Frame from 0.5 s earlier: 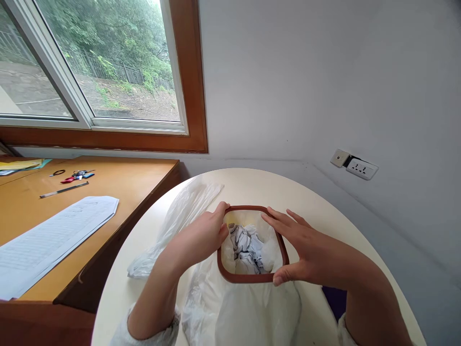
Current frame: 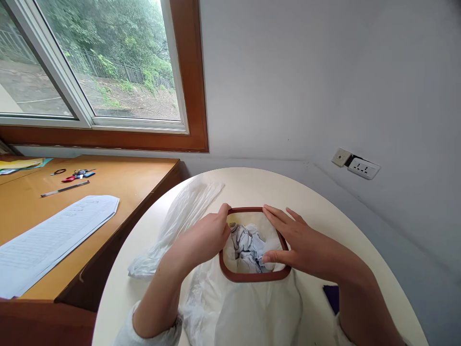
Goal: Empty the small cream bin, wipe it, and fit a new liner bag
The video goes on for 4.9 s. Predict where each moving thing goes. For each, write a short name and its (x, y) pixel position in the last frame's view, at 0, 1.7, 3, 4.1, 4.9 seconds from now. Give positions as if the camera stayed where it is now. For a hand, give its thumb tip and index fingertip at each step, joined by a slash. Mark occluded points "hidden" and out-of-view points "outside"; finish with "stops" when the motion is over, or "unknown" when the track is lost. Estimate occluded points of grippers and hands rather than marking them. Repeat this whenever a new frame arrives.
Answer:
small cream bin: (254, 264) (247, 264) (242, 213) (228, 199) (228, 199)
brown bin rim: (254, 244) (252, 241) (244, 193) (228, 177) (228, 177)
white liner bag with paper waste: (251, 286) (247, 290) (242, 232) (228, 211) (228, 211)
purple cloth: (332, 297) (332, 297) (332, 297) (332, 297) (215, 267)
left hand: (227, 225)/(229, 226) (232, 288)/(232, 252) (215, 291)/(212, 296) (220, 280)/(217, 288) (187, 265)/(174, 290)
right hand: (265, 254)/(263, 209) (265, 285)/(256, 271) (253, 214)/(250, 211) (273, 217)/(268, 197) (197, 299)/(202, 264)

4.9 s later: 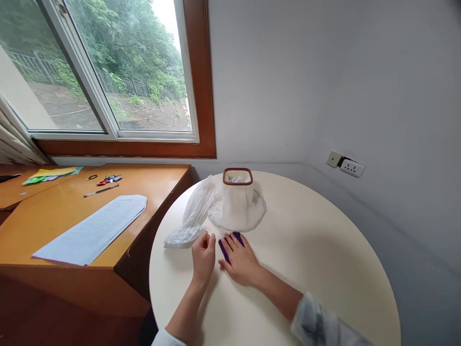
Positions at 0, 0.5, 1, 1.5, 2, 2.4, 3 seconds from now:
purple cloth: (230, 245) (225, 234) (220, 234) stops
left hand: (213, 234)/(206, 248) (212, 235)/(206, 250) (267, 299)/(267, 259) (268, 305)/(272, 267) (266, 302)/(271, 265) (267, 301)/(273, 264) (251, 263)/(255, 255)
right hand: (220, 260)/(221, 239) (224, 248)/(220, 236) (294, 293)/(283, 261) (299, 301)/(285, 269) (293, 299)/(284, 268) (294, 295)/(283, 268) (254, 198)/(247, 193)

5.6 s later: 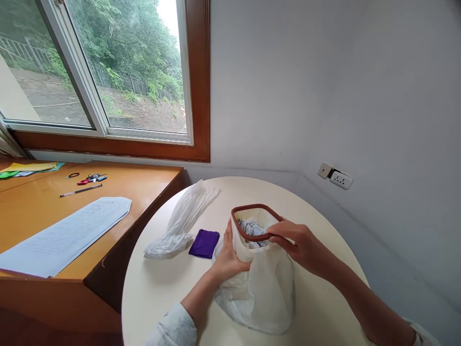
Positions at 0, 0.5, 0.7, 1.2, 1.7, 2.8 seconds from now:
small cream bin: hidden hidden (252, 254) (251, 251) (254, 249) (250, 240)
brown bin rim: (258, 222) (261, 209) (295, 202) (311, 240) (313, 244) (322, 253)
white liner bag with paper waste: hidden hidden (254, 273) (250, 272) (249, 272) (248, 237)
right hand: (271, 238)/(264, 241) (277, 233)/(270, 231) (304, 225)/(298, 221) (320, 256)/(312, 252) (322, 264)/(313, 254) (298, 211)/(294, 217)

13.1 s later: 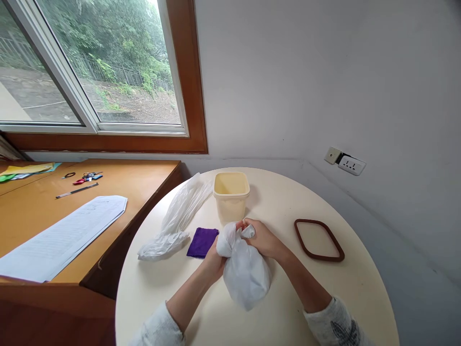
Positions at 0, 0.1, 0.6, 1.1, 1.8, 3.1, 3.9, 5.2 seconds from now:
left hand: (235, 232)/(241, 223) (237, 232)/(240, 216) (243, 238)/(244, 235) (238, 233)/(242, 225) (248, 245)/(250, 238) (247, 243)/(249, 232) (244, 242)/(244, 237) (235, 232)/(242, 232)
right hand: (240, 242)/(247, 236) (239, 242)/(248, 237) (248, 223)/(248, 222) (237, 247)/(235, 244) (245, 227)/(244, 221) (241, 232)/(241, 239) (240, 230)/(242, 238) (244, 239)/(233, 216)

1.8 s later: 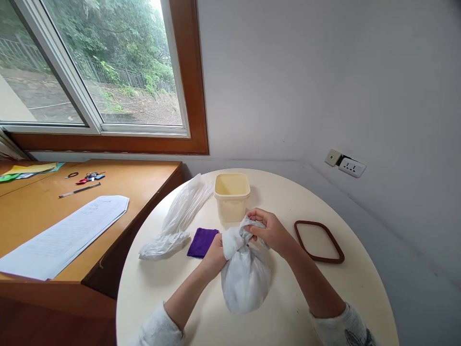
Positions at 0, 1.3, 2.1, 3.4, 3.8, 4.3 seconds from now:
left hand: (248, 245)/(251, 238) (248, 243)/(249, 233) (244, 242)/(245, 238) (235, 232)/(242, 232) (244, 241)/(238, 231) (243, 240)/(232, 240)
right hand: (246, 227)/(245, 221) (241, 232)/(241, 239) (241, 230)/(242, 237) (244, 239)/(234, 217) (245, 226)/(243, 223) (242, 247)/(237, 230)

